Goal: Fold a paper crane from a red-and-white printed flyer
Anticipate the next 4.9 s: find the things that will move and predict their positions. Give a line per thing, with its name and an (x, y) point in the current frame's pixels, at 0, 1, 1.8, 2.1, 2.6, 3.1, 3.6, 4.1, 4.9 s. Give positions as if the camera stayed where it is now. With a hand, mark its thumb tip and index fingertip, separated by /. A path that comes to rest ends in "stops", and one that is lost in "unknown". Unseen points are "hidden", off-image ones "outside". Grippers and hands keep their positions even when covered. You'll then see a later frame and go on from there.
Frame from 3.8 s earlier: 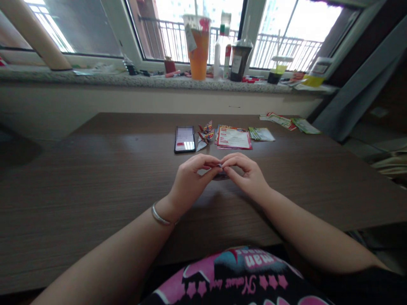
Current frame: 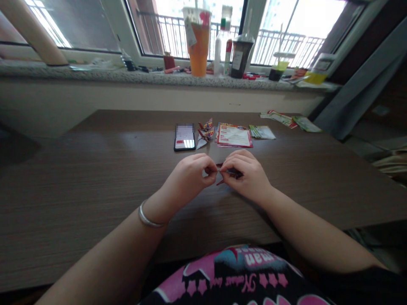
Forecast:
folded printed flyer (origami crane): (223, 172) (224, 174) (225, 176) (224, 175) (226, 168) (222, 176) (215, 172) (211, 178) (224, 160)
left hand: (212, 173)/(215, 174) (222, 168)/(222, 168) (221, 166)/(221, 168) (208, 155)/(209, 160) (232, 183)/(221, 150) (226, 171)/(227, 169) (218, 161)/(216, 167) (212, 158)/(209, 170) (222, 184)/(229, 169)
right hand: (224, 171)/(222, 174) (227, 168)/(226, 169) (224, 166)/(224, 166) (224, 165)/(225, 167) (227, 158)/(230, 160) (222, 163)/(221, 163) (218, 167)/(224, 172) (213, 177)/(223, 181) (227, 161)/(234, 168)

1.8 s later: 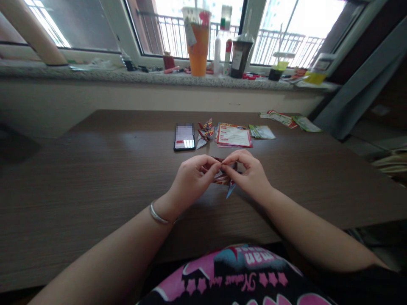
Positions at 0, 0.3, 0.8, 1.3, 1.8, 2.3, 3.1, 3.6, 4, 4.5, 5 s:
folded printed flyer (origami crane): (225, 176) (224, 176) (226, 168) (222, 177) (215, 172) (211, 179) (224, 160) (224, 159) (225, 160) (226, 155) (225, 151)
left hand: (220, 166)/(220, 168) (208, 155)/(209, 161) (232, 183)/(221, 150) (226, 171)/(227, 169) (218, 161)/(216, 168) (211, 158)/(209, 170) (222, 184)/(229, 170) (221, 185)/(227, 170) (222, 181)/(228, 168) (228, 172)/(230, 158) (228, 171)/(229, 156)
right hand: (223, 167)/(224, 166) (224, 165)/(225, 167) (227, 158)/(229, 160) (221, 164)/(220, 164) (218, 167)/(224, 172) (213, 178)/(223, 181) (227, 161)/(234, 168) (220, 162)/(232, 163) (223, 150)/(228, 153) (224, 147)/(230, 151) (230, 153)/(234, 154)

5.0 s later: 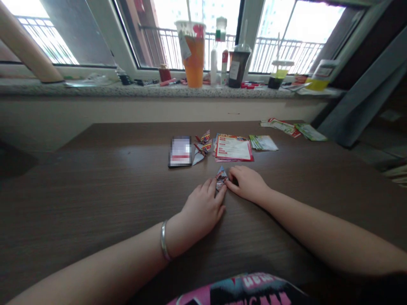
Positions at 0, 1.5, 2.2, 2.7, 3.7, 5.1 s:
folded printed flyer (origami crane): (221, 179) (218, 180) (219, 180) (217, 182) (218, 182) (217, 187)
left hand: (224, 206)/(225, 185) (217, 212)/(222, 189) (214, 190)/(213, 188) (215, 188)/(213, 177) (209, 185)/(214, 176) (210, 188)/(216, 187)
right hand: (227, 181)/(231, 181) (221, 182)/(217, 169) (224, 183)/(222, 175) (221, 186)/(219, 172) (221, 188)/(220, 182) (224, 187)/(220, 187)

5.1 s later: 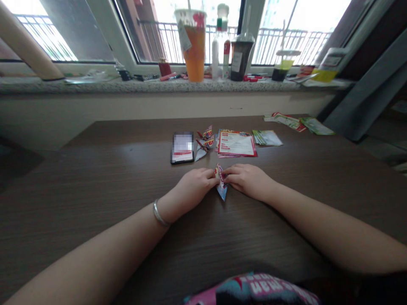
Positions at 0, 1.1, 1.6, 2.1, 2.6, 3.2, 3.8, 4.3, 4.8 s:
left hand: (213, 184)/(219, 183) (212, 187)/(216, 185) (215, 184)/(217, 183) (217, 186)/(221, 179) (218, 187)/(218, 170) (217, 185)/(224, 169) (216, 181)/(224, 179) (217, 188)/(226, 187) (214, 189)/(227, 190)
right hand: (228, 183)/(224, 182) (230, 184)/(227, 183) (231, 180)/(227, 183) (226, 190)/(225, 179) (228, 188)/(222, 176) (229, 184)/(228, 179) (234, 182)/(230, 181) (235, 188)/(225, 182) (232, 177)/(224, 175)

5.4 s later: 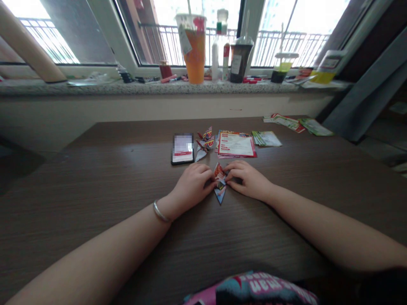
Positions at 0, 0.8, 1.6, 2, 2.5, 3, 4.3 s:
left hand: (217, 183)/(215, 182) (216, 183)/(216, 172) (213, 181)/(216, 175) (215, 182)/(221, 182) (216, 184)/(223, 184) (216, 186)/(223, 185) (215, 193)/(216, 187)
right hand: (229, 183)/(227, 184) (226, 182)/(222, 171) (228, 181)/(221, 177) (229, 181)/(223, 181) (230, 183)/(223, 185) (229, 184)/(222, 186) (225, 188)/(229, 179)

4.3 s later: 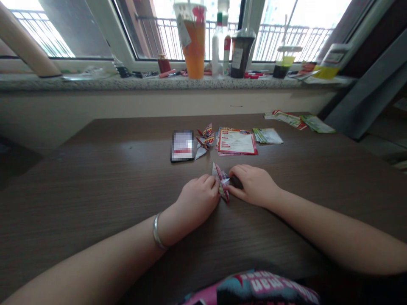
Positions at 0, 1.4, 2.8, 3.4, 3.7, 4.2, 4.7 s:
folded printed flyer (origami crane): (222, 182) (223, 173) (222, 177) stops
left hand: (217, 192)/(218, 186) (225, 203)/(230, 179) (219, 186)/(222, 185) (220, 186)/(219, 184) (220, 186)/(220, 185) (219, 187)/(218, 186) (220, 185)/(216, 187)
right hand: (227, 187)/(230, 178) (232, 177)/(226, 177) (228, 184)/(226, 182) (226, 186)/(226, 184) (226, 187)/(225, 185) (224, 186)/(223, 185) (224, 183)/(226, 185)

